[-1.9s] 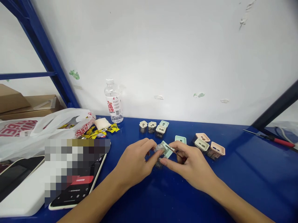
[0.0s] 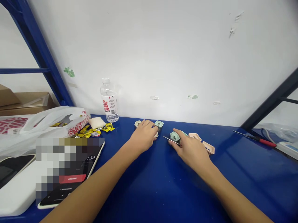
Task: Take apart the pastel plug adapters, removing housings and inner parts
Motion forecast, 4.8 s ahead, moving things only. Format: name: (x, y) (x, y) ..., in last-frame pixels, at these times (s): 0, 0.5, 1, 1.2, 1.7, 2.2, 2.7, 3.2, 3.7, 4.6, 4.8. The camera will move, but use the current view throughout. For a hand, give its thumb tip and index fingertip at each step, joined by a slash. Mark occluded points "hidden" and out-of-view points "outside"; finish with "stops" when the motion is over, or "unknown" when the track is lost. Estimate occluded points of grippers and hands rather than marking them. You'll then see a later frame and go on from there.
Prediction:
small screwdriver with red handle: (174, 142) (160, 164) (162, 178) (161, 179) (162, 178) (160, 174) (158, 163) (165, 148) (158, 152) stops
cream square adapter cap: (156, 133) (156, 152) (152, 161) (150, 163) (147, 164) (146, 160) (143, 149) (141, 144) (143, 146) (144, 146) (146, 147)
smoky square adapter housing: (157, 145) (162, 159) (160, 165) (159, 166) (156, 167) (155, 163) (157, 157) (150, 162) stops
left hand: (155, 138)/(155, 137) (162, 155)/(154, 153) (160, 176)/(153, 158) (158, 178)/(152, 159) (153, 182)/(148, 162) (155, 176)/(148, 155) (150, 164)/(152, 148) (147, 160)/(147, 141) (149, 161)/(150, 142) (149, 162)/(155, 144) (150, 164)/(158, 143)
right hand: (172, 141)/(174, 130) (153, 165)/(153, 150) (157, 173)/(153, 163) (155, 177)/(151, 167) (150, 179)/(148, 168) (150, 175)/(149, 164) (149, 165)/(152, 158) (156, 157)/(158, 155) (161, 153)/(161, 158) (161, 156)/(161, 164) (161, 155)/(167, 166)

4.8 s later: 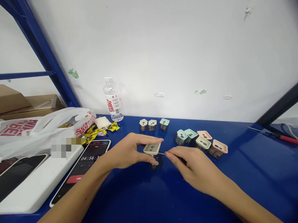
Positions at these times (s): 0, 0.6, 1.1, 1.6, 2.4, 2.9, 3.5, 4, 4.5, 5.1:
small screwdriver with red handle: (165, 154) (166, 155) (166, 155) (164, 157) (163, 157) (165, 158) (164, 155) (166, 157) (166, 156) (172, 139)
left hand: (157, 165)/(164, 142) (158, 166)/(163, 143) (158, 166)/(164, 144) (157, 165)/(162, 140) (158, 165)/(162, 141) (158, 162)/(163, 141) (160, 162)/(162, 140) (159, 164)/(162, 142) (159, 166)/(162, 143) (159, 156)/(155, 138)
right hand: (168, 155)/(175, 167) (168, 155)/(171, 157) (171, 154)/(171, 156) (169, 158)/(170, 160) (168, 159)/(165, 160) (169, 158)/(174, 174) (170, 154)/(175, 166) (167, 158)/(171, 161) (170, 156)/(170, 157) (178, 143)/(171, 145)

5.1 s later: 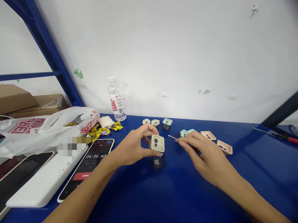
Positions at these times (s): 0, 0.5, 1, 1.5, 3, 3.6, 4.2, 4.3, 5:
small screwdriver with red handle: (176, 139) (171, 151) (173, 151) (177, 149) (179, 153) (168, 163) (166, 152) (168, 149) (170, 165)
cream square adapter cap: (157, 144) (163, 149) (165, 152) (162, 146) (169, 147) (166, 156) (171, 144) (173, 141) (179, 133)
smoky square adapter housing: (159, 162) (159, 162) (159, 162) (159, 162) (159, 162) (159, 165) (170, 151) (171, 149) (177, 139)
cream pentagonal adapter cap: (146, 121) (146, 121) (146, 121) (146, 121) (146, 121) (146, 121) (146, 121) (147, 123) (161, 149)
smoky pentagonal adapter housing: (146, 127) (146, 127) (146, 127) (146, 127) (146, 127) (146, 127) (146, 127) (148, 130) (162, 156)
left hand: (163, 155)/(158, 137) (168, 162)/(170, 144) (170, 158)/(173, 146) (166, 146)/(159, 142) (168, 149)/(159, 159) (165, 154)/(152, 162) (146, 134)/(146, 123) (147, 133)/(147, 126) (166, 159)/(164, 149)
right hand: (182, 143)/(175, 144) (176, 154)/(171, 159) (177, 155)/(173, 161) (173, 152)/(168, 148) (173, 151)/(177, 155) (163, 165)/(166, 156) (169, 151)/(167, 143) (172, 148)/(171, 142) (162, 169)/(162, 143)

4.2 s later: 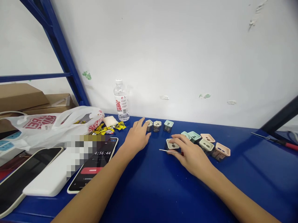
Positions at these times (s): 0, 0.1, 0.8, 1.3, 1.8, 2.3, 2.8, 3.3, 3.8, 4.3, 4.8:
small screwdriver with red handle: (168, 151) (170, 149) (171, 163) (170, 168) (168, 173) (166, 178) (175, 160) (174, 154) (174, 154) (172, 154) (172, 152)
cream square adapter cap: (173, 144) (174, 142) (180, 134) stops
smoky square adapter housing: (171, 151) (173, 149) (178, 140) stops
cream pentagonal adapter cap: (149, 123) (150, 124) (164, 148) (167, 157) (166, 154) (163, 153) (160, 147) (161, 147) (160, 148) (162, 146) (162, 143)
smoky pentagonal adapter housing: (149, 128) (150, 131) (165, 154) (175, 159) (174, 157) (169, 162) (163, 162) stops
left hand: (149, 134)/(149, 124) (149, 133)/(149, 127) (168, 157)/(166, 148) (174, 170)/(166, 153) (176, 168)/(164, 150) (166, 165)/(168, 153) (160, 154)/(167, 148) (160, 156)/(168, 147) (159, 158)/(168, 147) (161, 154)/(172, 146) (163, 147)/(169, 142)
right hand: (170, 151)/(169, 144) (173, 148)/(172, 142) (164, 166)/(164, 143) (170, 166)/(167, 155) (169, 164)/(166, 152) (166, 170)/(165, 163) (178, 159)/(184, 168) (177, 154)/(182, 164) (177, 153)/(182, 165) (176, 155)/(182, 167) (179, 154)/(177, 156)

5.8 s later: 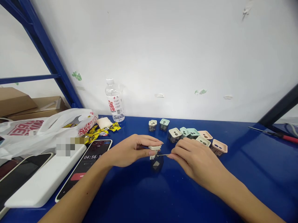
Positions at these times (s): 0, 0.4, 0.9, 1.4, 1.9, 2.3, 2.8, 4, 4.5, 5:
small screwdriver with red handle: (166, 155) (166, 153) (166, 153) (166, 158) (164, 155) (165, 155) (164, 155) (165, 159) (169, 143) (165, 151)
cream pentagonal adapter cap: (155, 148) (155, 146) (155, 146) (156, 148) (156, 147) (155, 148) (155, 148) (155, 148) (145, 139) (156, 150)
left hand: (157, 153)/(165, 148) (156, 150)/(165, 144) (158, 150)/(166, 144) (159, 153)/(167, 146) (159, 152)/(165, 145) (158, 152)/(164, 145) (157, 153)/(165, 146) (156, 154)/(165, 145) (154, 142)/(149, 135) (165, 165)/(165, 139)
right hand: (171, 154)/(175, 158) (172, 153)/(174, 158) (171, 153)/(173, 158) (171, 160)/(179, 171) (171, 158)/(176, 169) (170, 156)/(174, 162) (170, 156)/(174, 162) (172, 159)/(171, 164) (179, 145)/(172, 149) (172, 152)/(165, 156)

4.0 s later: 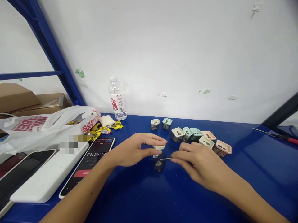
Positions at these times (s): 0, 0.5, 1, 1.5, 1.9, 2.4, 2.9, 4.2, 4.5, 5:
small screwdriver with red handle: (169, 159) (174, 142) (169, 150) (173, 149) (175, 150) (185, 146) (181, 153) (165, 161) (171, 155) (166, 162)
cream pentagonal adapter cap: (159, 147) (150, 138) (160, 149) (166, 148) (169, 150) (169, 150) (169, 152) (166, 157) (169, 154) (167, 158)
left hand: (160, 153)/(169, 145) (159, 141)/(153, 133) (170, 164)/(170, 139) (173, 162)/(171, 145) (174, 163)/(174, 145) (167, 148)/(169, 140) (161, 140)/(156, 143) (161, 158)/(163, 153) (160, 156)/(162, 145) (153, 140)/(158, 139)
right hand: (176, 158)/(175, 164) (183, 144)/(176, 149) (177, 151)/(169, 155) (178, 150)/(172, 154) (176, 151)/(170, 157) (172, 149)/(168, 140) (170, 150)/(173, 156) (161, 165)/(161, 154) (165, 157)/(165, 150) (159, 164)/(164, 156)

